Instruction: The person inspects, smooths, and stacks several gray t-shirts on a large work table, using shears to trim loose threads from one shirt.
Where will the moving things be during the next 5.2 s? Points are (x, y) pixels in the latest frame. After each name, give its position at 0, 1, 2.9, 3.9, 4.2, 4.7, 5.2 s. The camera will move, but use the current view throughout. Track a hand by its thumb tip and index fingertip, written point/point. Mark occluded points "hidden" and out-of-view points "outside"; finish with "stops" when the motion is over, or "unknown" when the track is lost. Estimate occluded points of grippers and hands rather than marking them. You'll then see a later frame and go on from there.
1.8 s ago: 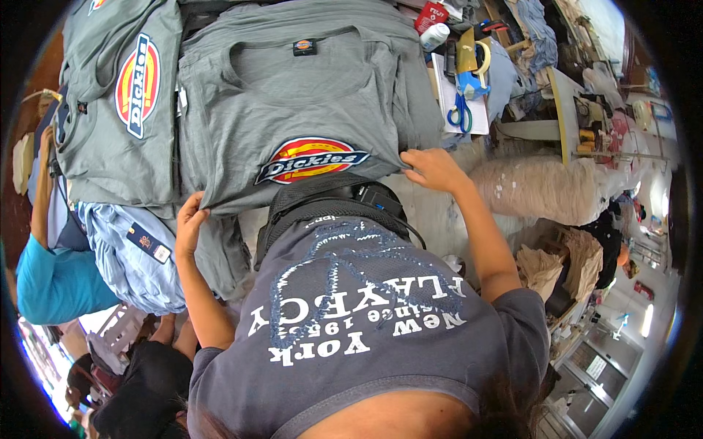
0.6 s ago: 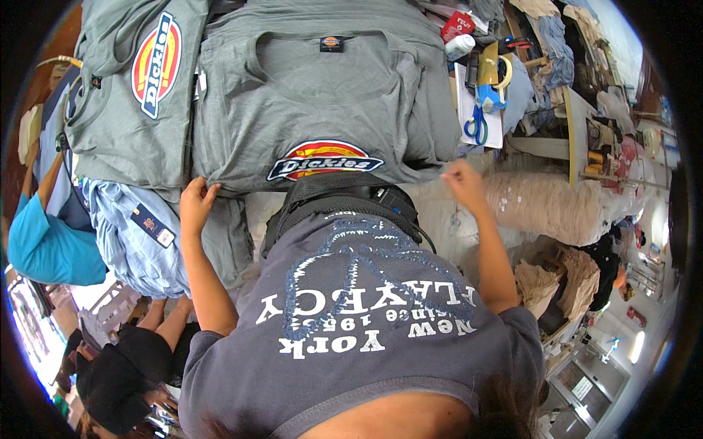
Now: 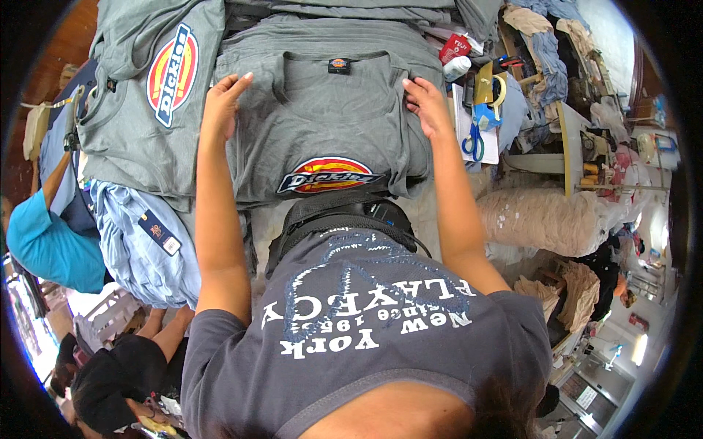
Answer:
gray Dickies t-shirt: (327, 140) (334, 163) (343, 130) (343, 133) stops
left hand: (251, 77)/(247, 81) (201, 97)/(210, 96) (281, 109)/(278, 88) (265, 49)/(255, 42) (260, 47)/(253, 41) (409, 155)/(420, 122) (388, 126)/(396, 100)
right hand: (406, 81)/(412, 80) (504, 100)/(496, 90) (399, 99)/(398, 78) (401, 52)/(404, 42) (394, 46)/(398, 39) (401, 43)/(405, 38) (386, 37)/(394, 32)

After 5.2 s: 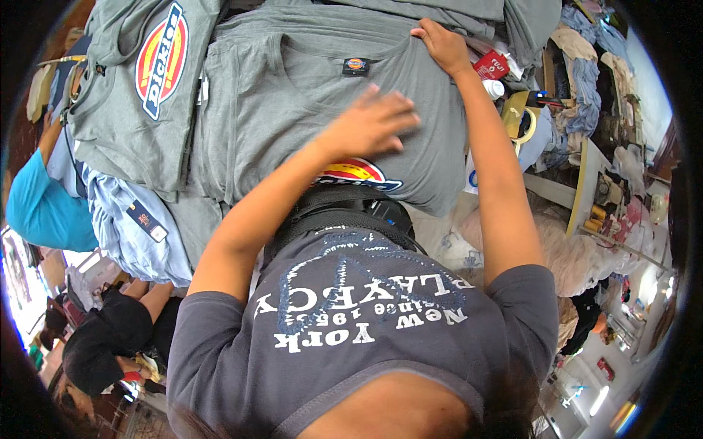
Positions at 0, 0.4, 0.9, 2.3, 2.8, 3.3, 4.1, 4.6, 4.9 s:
left hand: (395, 140)/(410, 113) (269, 24)/(248, 26) (241, 64)/(224, 58) (205, 190)/(201, 180) (302, 132)/(296, 104) (273, 47)/(270, 22) (269, 25)/(247, 26) (268, 22)/(246, 25) (263, 24)/(243, 27)
right hand: (415, 32)/(425, 27) (427, 40)/(442, 36) (460, 82)/(467, 75) (455, 210)/(463, 207) (367, 155)/(374, 124) (419, 77)/(430, 56) (430, 45)/(437, 40) stops

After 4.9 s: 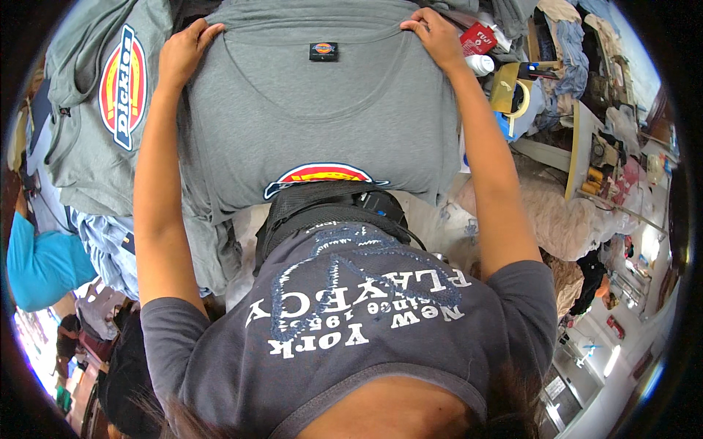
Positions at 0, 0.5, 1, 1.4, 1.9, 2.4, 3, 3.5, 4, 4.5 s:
gray Dickies t-shirt: (324, 138) (324, 136) (327, 128) (319, 132) (329, 130) (328, 130) (322, 130) (326, 135) (329, 147) (327, 169)
left hand: (223, 27)/(203, 34) (227, 21)/(206, 29) (286, 59)/(285, 44) (411, 186)/(437, 150) (333, 102)/(334, 72) (208, 71)/(205, 77) (175, 34)/(221, 34) (171, 43)/(211, 46) (326, 234)/(344, 127) (348, 274)/(347, 157)
right hand: (408, 24)/(415, 18) (404, 18)/(417, 16) (424, 31)/(429, 23) (404, 21)/(415, 15) (446, 35)/(453, 34) (455, 55)/(446, 52) (455, 18)/(416, 25) (476, 24)/(420, 27) (383, 197)/(339, 124) (368, 226)/(343, 153)

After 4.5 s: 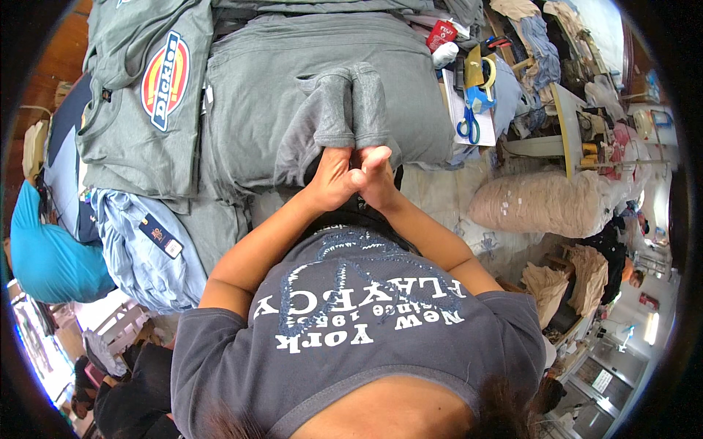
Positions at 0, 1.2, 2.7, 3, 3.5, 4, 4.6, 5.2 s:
gray Dickies t-shirt: (341, 121) (348, 112) (310, 125) (305, 124) (277, 122) (320, 129) (343, 120) (321, 119)
left hand: (368, 174)/(355, 102) (305, 147)/(298, 137) (240, 171)/(223, 169) (243, 173)/(224, 168) (195, 179)/(180, 171) (286, 64)/(283, 45) (269, 4)/(297, 2) (208, 68)/(231, 53)
right hand: (379, 152)/(352, 116) (277, 16)/(290, 6) (260, 21)/(261, 18) (263, 21)/(263, 18) (208, 15)/outside (415, 125)/(418, 120) (412, 162)/(421, 161) (401, 173)/(407, 170)

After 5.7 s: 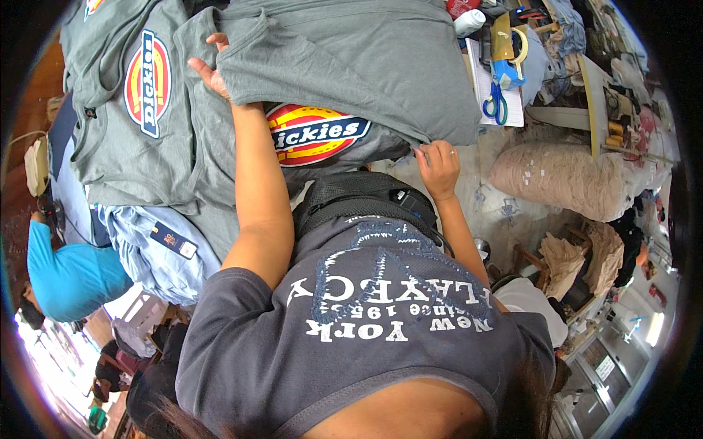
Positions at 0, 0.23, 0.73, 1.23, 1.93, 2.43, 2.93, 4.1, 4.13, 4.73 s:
gray Dickies t-shirt: (324, 104) (325, 105) (320, 114) (309, 111) outside (302, 64) (324, 94) (326, 103) (324, 100) (319, 82)
left hand: (188, 64)/(213, 44) (188, 65)/(214, 43) (263, 24)/(254, 10) (219, 165)/(199, 163) unknown
right hand: (419, 152)/(426, 150) (420, 152)/(427, 150) (459, 124)/(467, 123) (422, 113)/(424, 105) unknown

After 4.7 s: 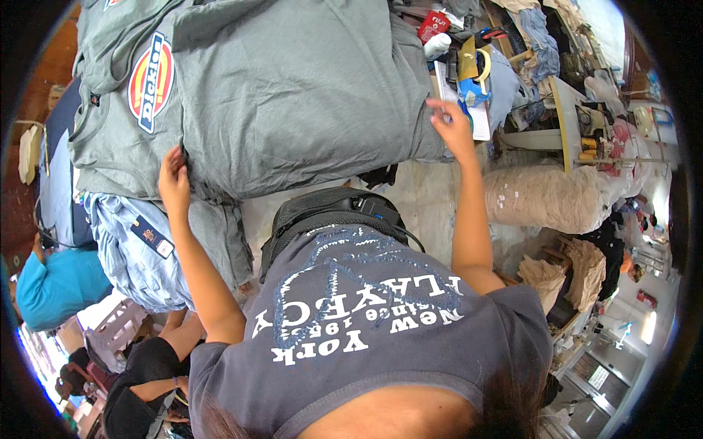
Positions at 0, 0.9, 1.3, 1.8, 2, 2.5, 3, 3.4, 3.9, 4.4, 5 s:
gray Dickies t-shirt: (302, 99) (310, 98) (301, 98) (296, 82) (295, 82) (194, 127) (22, 184) (133, 99) stops
bunch of folded gray t-shirts: (309, 150) (309, 150) (309, 150) (309, 150) (309, 150) (309, 150) (309, 150) (309, 150) (309, 96) (320, 93) (319, 97)
left hand: (186, 165)/(179, 148) (152, 202)/(149, 189) (124, 222)/(118, 206) (163, 106)/(166, 105) (179, 104)/(178, 94) (68, 218)/(43, 193) unknown
right hand: (434, 122)/(430, 107) (501, 127)/(497, 115) (525, 138)/(528, 120) (445, 48)/(429, 51) (443, 47)/(428, 43) unknown

